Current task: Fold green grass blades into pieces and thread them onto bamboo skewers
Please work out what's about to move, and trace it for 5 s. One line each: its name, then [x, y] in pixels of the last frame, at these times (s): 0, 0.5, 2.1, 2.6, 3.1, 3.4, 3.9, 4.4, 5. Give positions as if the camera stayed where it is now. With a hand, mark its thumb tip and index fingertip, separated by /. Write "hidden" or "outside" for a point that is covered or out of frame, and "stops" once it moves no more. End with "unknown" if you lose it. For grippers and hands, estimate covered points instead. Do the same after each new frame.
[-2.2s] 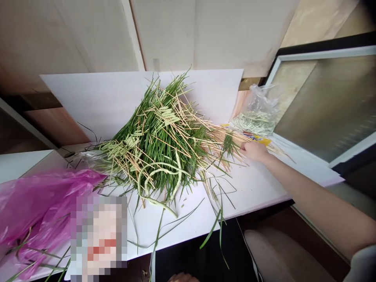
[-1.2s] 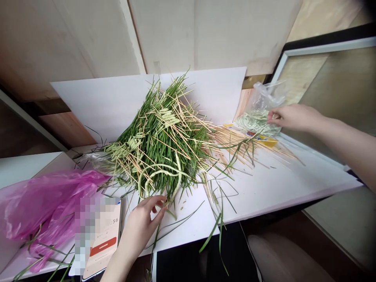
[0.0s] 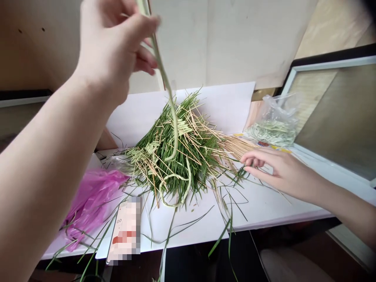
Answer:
long pale green bean: [168, 88] [310, 243] hidden hidden [232, 258] [208, 264] [207, 253] [211, 257] outside
short green bean piece: hidden hidden hidden hidden [190, 239] [186, 210] [188, 213] [190, 216] [190, 216]
left hand: [110, 5]/[148, 27] [248, 184]/[246, 180] unknown

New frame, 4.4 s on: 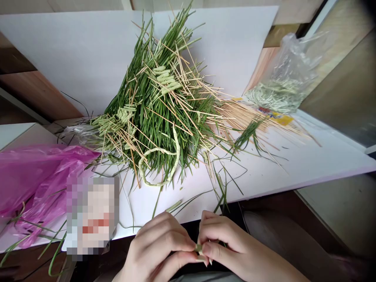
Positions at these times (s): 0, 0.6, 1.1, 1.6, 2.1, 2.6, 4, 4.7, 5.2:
long pale green bean: [200, 249] [226, 278] [211, 256] [210, 253] [233, 259] [203, 232] [207, 242] [205, 223] [223, 230]
short green bean piece: hidden hidden hidden hidden [173, 227] hidden [174, 205] stops
left hand: [195, 254]/[196, 254] [208, 250]/[200, 253] [213, 253]/[200, 251] [209, 237]/[193, 269] [172, 212]/[166, 248] [179, 202]/[180, 190] [211, 248]/[200, 247] [189, 226]/[189, 216] [183, 224]/[185, 212]
right hand: [196, 244]/[208, 267] [200, 244]/[220, 267] [203, 241]/[224, 272] [207, 247]/[223, 273] [225, 243]/[229, 257] [206, 233]/[193, 221] [206, 237]/[218, 268] [211, 219]/[218, 246] [214, 218]/[229, 241]

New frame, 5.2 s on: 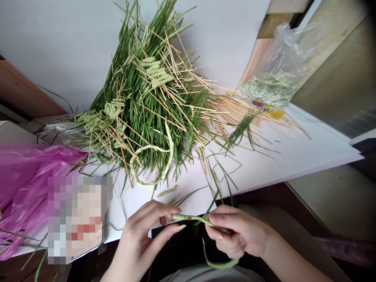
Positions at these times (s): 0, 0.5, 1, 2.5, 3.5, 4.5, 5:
long pale green bean: [219, 228] [226, 229] [224, 227] [177, 209] [64, 75] [110, 108] [118, 123]
left hand: [178, 225]/[179, 212] [76, 235]/[151, 196] [100, 228]/[163, 221] [182, 200]/[181, 197] [51, 46]/[69, 64] [118, 103]/[114, 97] [126, 184]/[140, 181]
right hand: [209, 216]/[224, 238] [209, 211]/[222, 230] [210, 205]/[220, 223] [163, 152]/[163, 160] [223, 202]/[211, 202] [254, 198]/[245, 201] [251, 200]/[246, 199]

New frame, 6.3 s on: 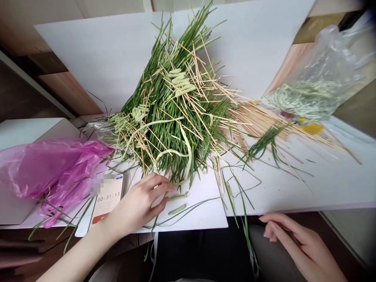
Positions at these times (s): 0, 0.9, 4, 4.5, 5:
short green bean piece: [178, 197] [180, 193] [184, 213] [188, 205] [211, 209]
bamboo skewer: [297, 176] [291, 167] hidden hidden [226, 223]
left hand: [165, 196]/[175, 191] [176, 205]/[176, 204] [188, 208]/[184, 216] [193, 203]/[189, 209] [198, 214]/[196, 207]
right hand: [271, 224]/[263, 223] [307, 182]/[303, 181] unknown

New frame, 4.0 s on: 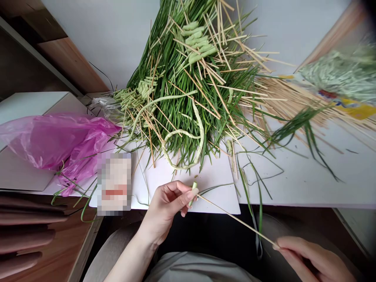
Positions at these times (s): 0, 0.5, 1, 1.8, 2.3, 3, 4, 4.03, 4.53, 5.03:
short green bean piece: [193, 195] [199, 188] [221, 193] [210, 198] [212, 200] [213, 203] [209, 205] [209, 205] [208, 206] [229, 163]
short green bean piece: hidden hidden hidden [188, 183] [180, 180] [188, 183] [191, 191] [191, 191] [205, 204] [225, 161]
bamboo skewer: hidden hidden [241, 209] [232, 212] [234, 213] [235, 216] [232, 217] [233, 217] [237, 223] [248, 190]
left hand: [198, 191]/[194, 198] [205, 186]/[199, 192] [210, 198]/[207, 190] [187, 186]/[192, 182] [182, 178]/[179, 174] [191, 180]/[186, 178] [196, 190]/[193, 187] [197, 190]/[193, 188] [214, 201]/[208, 197] [168, 176]/[174, 185]

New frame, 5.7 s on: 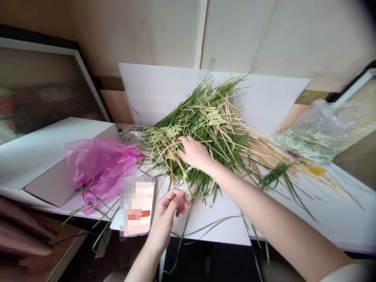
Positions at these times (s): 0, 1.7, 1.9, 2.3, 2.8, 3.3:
bamboo skewer: [347, 192] hidden [338, 182] [356, 190] outside [325, 194]
left hand: [183, 191]/[188, 200] [172, 189]/[175, 200] [173, 190]/[176, 198] [179, 196]/[177, 200] [173, 194]/[172, 197] [180, 192]/[192, 187]

